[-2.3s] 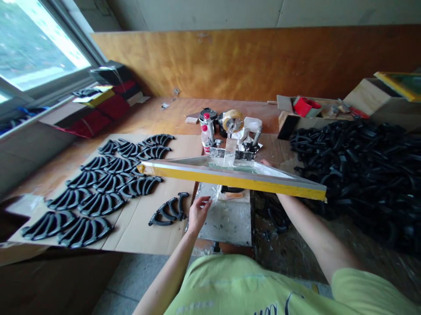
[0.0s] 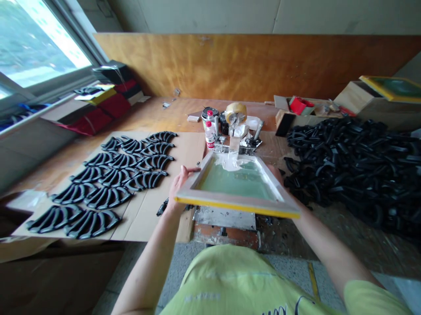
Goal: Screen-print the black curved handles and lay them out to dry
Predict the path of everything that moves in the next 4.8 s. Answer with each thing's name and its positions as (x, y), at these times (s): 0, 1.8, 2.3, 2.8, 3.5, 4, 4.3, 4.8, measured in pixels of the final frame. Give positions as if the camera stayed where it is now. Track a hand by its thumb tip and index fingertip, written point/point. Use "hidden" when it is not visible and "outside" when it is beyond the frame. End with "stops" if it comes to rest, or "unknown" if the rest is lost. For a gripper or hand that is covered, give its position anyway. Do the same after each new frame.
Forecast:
yellow-edged screen printing frame: (236, 184) hidden (257, 150) stops
black curved handle: hidden hidden (216, 185) (155, 225) (122, 212) (122, 207) stops
bunch of black curved handles: (162, 207) (162, 207) (162, 207) (163, 206) (140, 204) stops
black curved handle: hidden hidden hidden hidden hidden hidden (263, 196) (239, 179)

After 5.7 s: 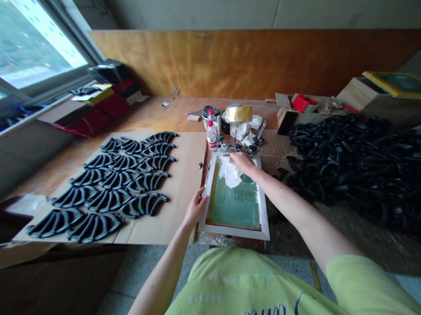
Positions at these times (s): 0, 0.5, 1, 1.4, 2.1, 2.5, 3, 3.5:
yellow-edged screen printing frame: (235, 196) (235, 196) (240, 191) (251, 153) (251, 153) (251, 153) (246, 180) (236, 196)
small wooden squeegee: (234, 158) (234, 175) (240, 141) (240, 141) (240, 141) (240, 141) (240, 141) (235, 161)
black curved handle: hidden hidden hidden (238, 179) (180, 218) (186, 224) stops
black curved handle: hidden hidden hidden hidden (285, 198) (252, 180) hidden hidden
left hand: (207, 196)/(205, 189) (207, 196)/(205, 190) (202, 178)/(206, 179) (200, 156)/(206, 156) (181, 218)/(179, 233) (190, 178)/(190, 182) (194, 165)/(205, 167) (208, 198)/(204, 190)
right hand: (232, 162)/(230, 160) (238, 177)/(236, 179) (244, 148)/(241, 134) (249, 176)/(249, 170) (280, 205)/(275, 205) (256, 187)/(251, 181) (255, 180)/(252, 177) (234, 164)/(232, 163)

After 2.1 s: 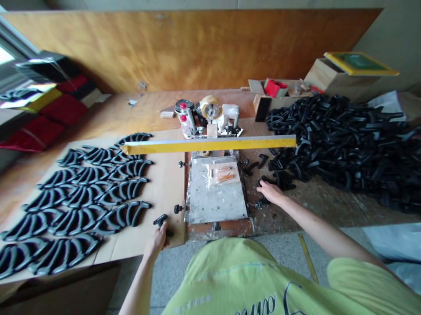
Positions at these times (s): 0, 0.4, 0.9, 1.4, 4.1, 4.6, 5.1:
yellow-edged screen printing frame: (212, 145) (212, 145) (214, 173) (216, 189) (221, 142) (217, 189) (217, 187)
small wooden squeegee: (212, 131) (212, 131) (212, 131) (209, 155) (210, 131) (210, 131) (213, 173)
black curved handle: (266, 182) (232, 171) hidden hidden hidden (155, 226) (155, 226)
left hand: (166, 221)/(167, 237) (164, 180)/(167, 184) (162, 165)/(178, 165) (190, 196)/(187, 189) (156, 145)/(168, 150) (181, 192)/(183, 186) (190, 198)/(188, 192)
right hand: (263, 190)/(259, 190) (238, 177)/(233, 172) (237, 170)/(233, 167) (213, 158)/(212, 157) (221, 177)/(217, 176) (241, 153)/(238, 150) (219, 170)/(218, 174)

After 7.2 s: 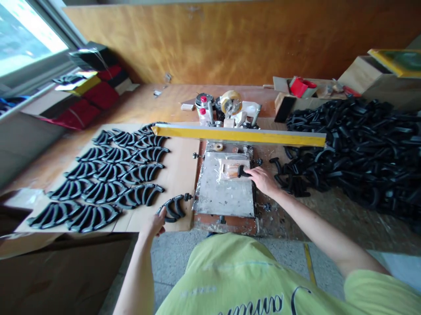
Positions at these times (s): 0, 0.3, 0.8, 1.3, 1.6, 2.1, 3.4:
yellow-edged screen printing frame: (238, 136) (238, 136) (228, 183) (228, 182) (229, 182) (232, 175) (258, 137)
small wooden squeegee: (229, 124) (229, 124) (229, 124) (229, 171) (226, 169) (222, 130) (222, 130)
black curved handle: (244, 171) (229, 168) (158, 214) (158, 214) (158, 214) hidden (156, 219)
left hand: (169, 206)/(168, 220) (170, 140)/(185, 144) (198, 185)/(195, 178) unknown
right hand: (250, 177)/(244, 172) (235, 172)/(229, 168) (238, 142)/(237, 130) (234, 170)/(232, 172) (233, 169)/(230, 171) (253, 131)/(252, 124) (288, 171)/(291, 165)

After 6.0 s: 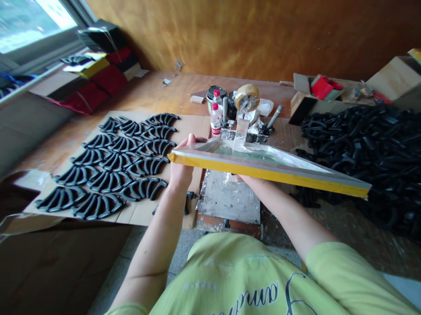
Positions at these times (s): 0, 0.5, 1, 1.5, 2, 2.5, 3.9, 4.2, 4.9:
yellow-edged screen printing frame: (260, 164) (260, 162) (241, 185) (236, 186) (237, 187) (237, 189) (261, 141) stops
small wooden squeegee: (241, 131) (241, 131) (241, 131) (238, 151) (241, 176) (238, 157) hidden hidden hidden
black curved handle: hidden hidden hidden hidden hidden hidden (288, 167) (275, 167) (237, 170)
left hand: (191, 135)/(204, 142) (194, 133)/(205, 143) (199, 166)/(205, 174) (209, 187)/(208, 180) (208, 188)/(208, 181) (208, 187)/(206, 179) (154, 221)/(166, 224) (158, 217)/(164, 227) (165, 220)/(160, 220)

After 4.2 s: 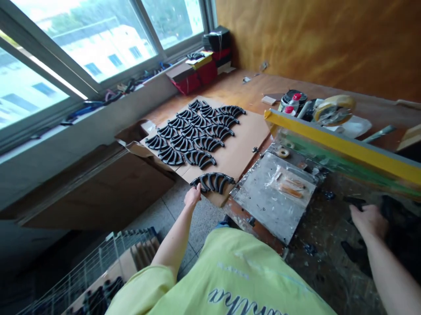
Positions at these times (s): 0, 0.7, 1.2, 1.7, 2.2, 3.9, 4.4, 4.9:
yellow-edged screen printing frame: (339, 156) (339, 156) (339, 156) (339, 156) (339, 156) (293, 192) (276, 196) (276, 197)
small wooden squeegee: hidden hidden hidden (314, 142) (314, 142) (314, 142) (299, 161) (288, 187)
black curved handle: (336, 200) (285, 179) (290, 182) (290, 182) hidden hidden hidden hidden
bunch of black curved handles: (213, 182) (213, 182) (214, 181) (212, 161) (255, 122) (259, 116) stops
left hand: (201, 183)/(201, 193) (205, 188)/(201, 186) (215, 187)/(215, 184) (215, 164)/(214, 163) (256, 122)/(255, 124) (260, 151)/(264, 156) (254, 177)/(252, 171) (253, 177)/(252, 172)

